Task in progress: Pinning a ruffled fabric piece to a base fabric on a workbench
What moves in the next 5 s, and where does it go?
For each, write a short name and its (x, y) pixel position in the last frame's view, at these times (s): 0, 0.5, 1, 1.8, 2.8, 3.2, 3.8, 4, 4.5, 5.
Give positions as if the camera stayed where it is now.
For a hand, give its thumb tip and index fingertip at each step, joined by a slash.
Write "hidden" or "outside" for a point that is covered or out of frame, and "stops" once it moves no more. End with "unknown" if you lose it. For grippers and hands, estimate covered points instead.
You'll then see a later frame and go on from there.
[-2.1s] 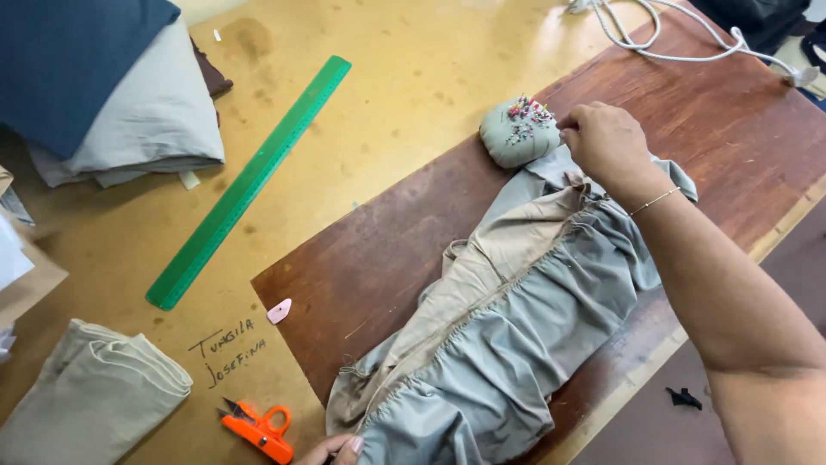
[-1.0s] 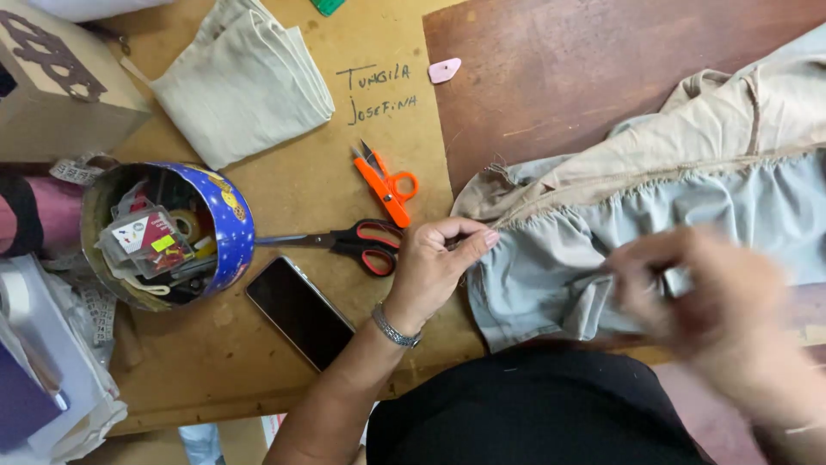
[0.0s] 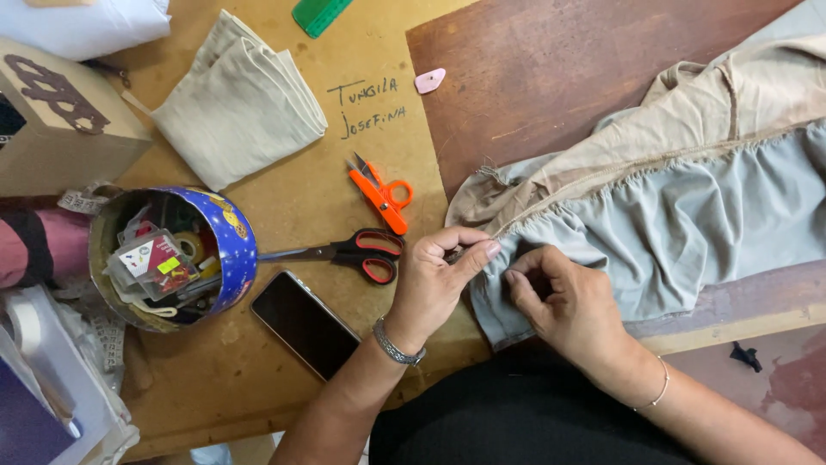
grey ruffled fabric joined to beige base fabric: (652, 200) (647, 198) (680, 185) (676, 179) (667, 183) (673, 181) (675, 184) (656, 190) (665, 195) (679, 200)
left hand: (497, 245)/(495, 238) (494, 246)/(498, 247) (490, 253)/(486, 258) (516, 267)/(482, 247) (505, 246)/(511, 216) (503, 243)/(511, 220) (513, 232)/(512, 230) (509, 226)/(506, 229) (509, 220)/(504, 226) (506, 222)/(499, 234)
right hand: (512, 276)/(518, 273) (510, 274)/(512, 275) (549, 235)/(553, 222) (534, 240)/(535, 227) (525, 247)/(521, 244) (529, 234)/(539, 219) (528, 224)/(537, 211) (550, 296)/(536, 274) (544, 337)/(531, 323) (618, 303)/(602, 275)

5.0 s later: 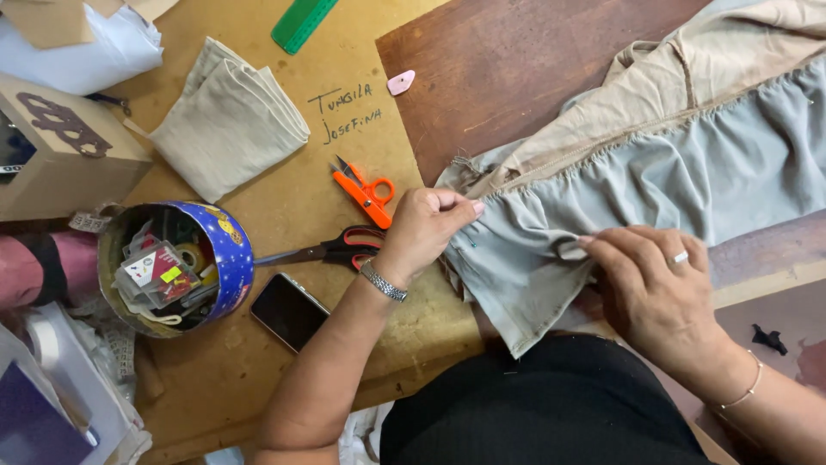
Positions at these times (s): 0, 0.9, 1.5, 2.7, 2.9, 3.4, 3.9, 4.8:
grey ruffled fabric joined to beige base fabric: (639, 168) (649, 170) (656, 152) (651, 148) (651, 147) (666, 143) (658, 156) (628, 156)
left hand: (483, 207)/(478, 220) (478, 211)/(480, 214) (485, 239)/(486, 215) (490, 236)/(488, 213) (491, 217)/(482, 221) (505, 219)/(505, 210) (488, 219)/(487, 214) (490, 205)/(497, 194)
right hand: (592, 272)/(575, 246) (520, 343)/(536, 335) (512, 215)/(524, 189) (515, 215)/(515, 208) (515, 213)/(517, 207) (515, 208)/(522, 204) outside (692, 126)/(705, 127)

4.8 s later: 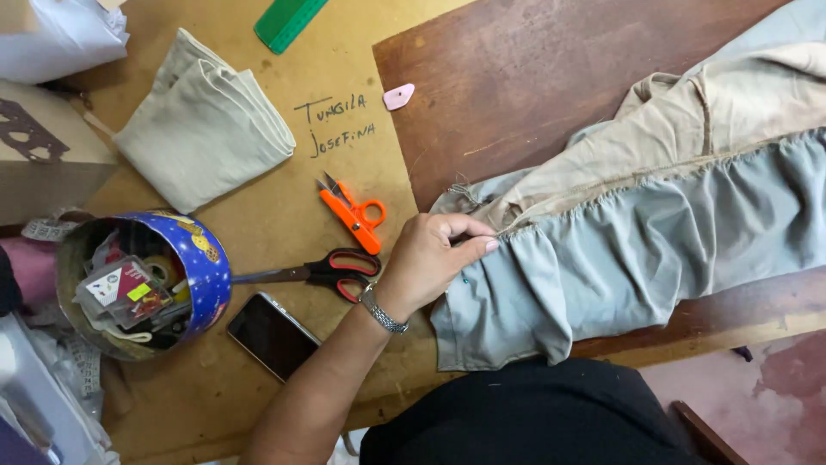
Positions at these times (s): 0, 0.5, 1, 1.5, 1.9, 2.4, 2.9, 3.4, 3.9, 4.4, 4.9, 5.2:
grey ruffled fabric joined to beige base fabric: (639, 207) (645, 216) (652, 212) (676, 207) (673, 192) (693, 183) (689, 177) (699, 179) (702, 179) (685, 180) (690, 182) (712, 177)
left hand: (489, 241)/(497, 228) (496, 247)/(502, 237) (496, 248)/(502, 234) (501, 252)/(504, 239) (480, 241)/(490, 219) (529, 260)/(532, 209) (531, 250)/(529, 220) (544, 239)/(530, 242) (527, 256)/(541, 216) (518, 253)/(531, 205) (534, 242)/(534, 225) (533, 239)/(546, 227)
right hand: (712, 188)/(725, 191) (523, 293)/(532, 291) (520, 287)/(526, 280) (519, 284)/(525, 279) (559, 254)/(575, 240) (550, 252)/(560, 229) (548, 237)/(565, 217) (565, 234)/(575, 226) (565, 230)/(570, 221) (550, 241)/(550, 228) (548, 237)/(559, 227) (562, 238)/(585, 228)

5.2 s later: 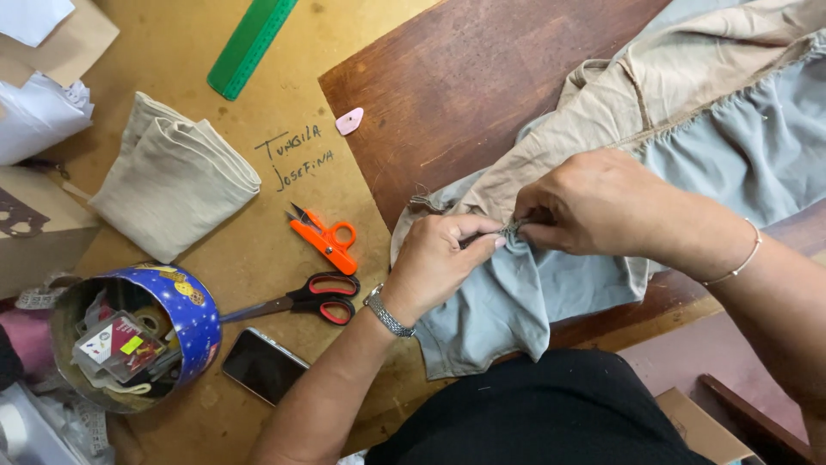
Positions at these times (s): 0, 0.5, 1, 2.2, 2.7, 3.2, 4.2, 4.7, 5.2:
grey ruffled fabric joined to beige base fabric: (652, 155) (645, 155) (641, 156) (623, 177) (620, 183) (615, 182) (638, 177) (631, 173) (670, 152)
left hand: (497, 239)/(508, 225) (495, 241)/(505, 228) (504, 240)/(505, 242) (500, 225)/(501, 237) (500, 232)/(506, 237) (504, 240)/(504, 244) (504, 242)/(511, 229) (507, 239)/(515, 229) (516, 215)/(514, 196)
right hand: (526, 234)/(547, 221) (526, 240)/(545, 226) (527, 237)/(520, 231) unknown

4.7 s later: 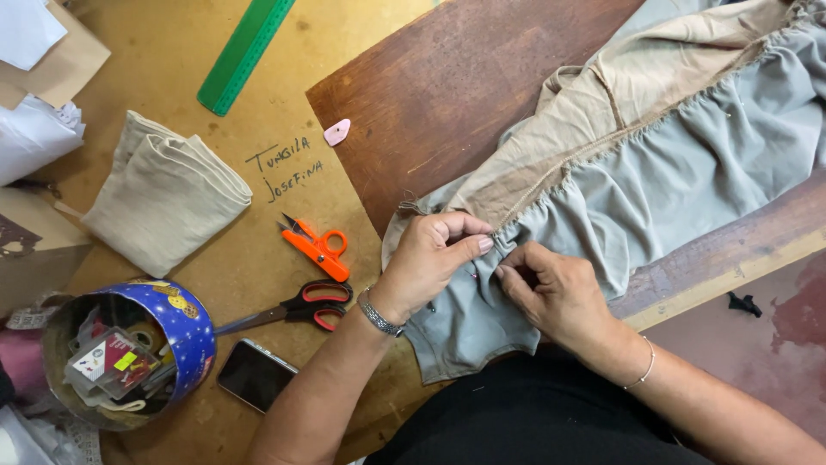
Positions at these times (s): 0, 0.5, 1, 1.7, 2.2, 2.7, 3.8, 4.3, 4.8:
grey ruffled fabric joined to beige base fabric: (607, 171) (641, 149) (640, 148) (631, 151) (638, 150) (644, 143) (600, 170) (609, 171) (624, 166)
left hand: (492, 238)/(499, 228) (500, 214)/(498, 197) (501, 239)/(505, 208) (501, 222)/(511, 202) (504, 226)/(512, 204) (507, 226)/(517, 209) (498, 223)/(505, 203) (498, 223)/(502, 205) (506, 228)/(507, 211)
right hand: (501, 273)/(504, 273) (542, 214)/(554, 196) (520, 237)/(537, 213) (517, 242)/(530, 226) (523, 225)/(544, 214) (533, 222)/(540, 204) unknown

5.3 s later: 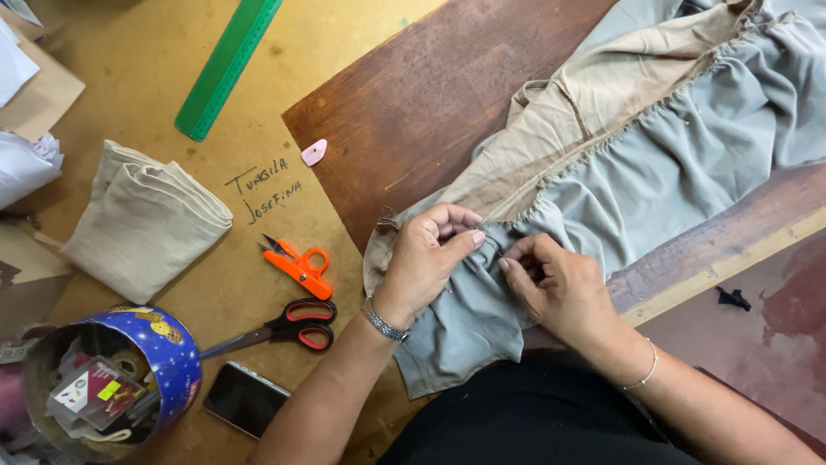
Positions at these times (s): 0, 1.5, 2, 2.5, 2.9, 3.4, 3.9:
grey ruffled fabric joined to beige base fabric: (594, 174) (602, 141) (606, 140) (607, 139) (612, 135) stops
left hand: (483, 236)/(484, 217) (499, 232)/(491, 204) (503, 224)/(501, 201) (500, 223)/(490, 215) (506, 229)/(489, 199) (514, 217)/(501, 219) (515, 236)/(491, 196)
right hand: (506, 265)/(512, 259) (509, 222)/(507, 211) (514, 226)/(510, 206) (513, 221)/(513, 207) (522, 212)/(516, 201) (527, 207)/(517, 197) (523, 217)/(507, 196)

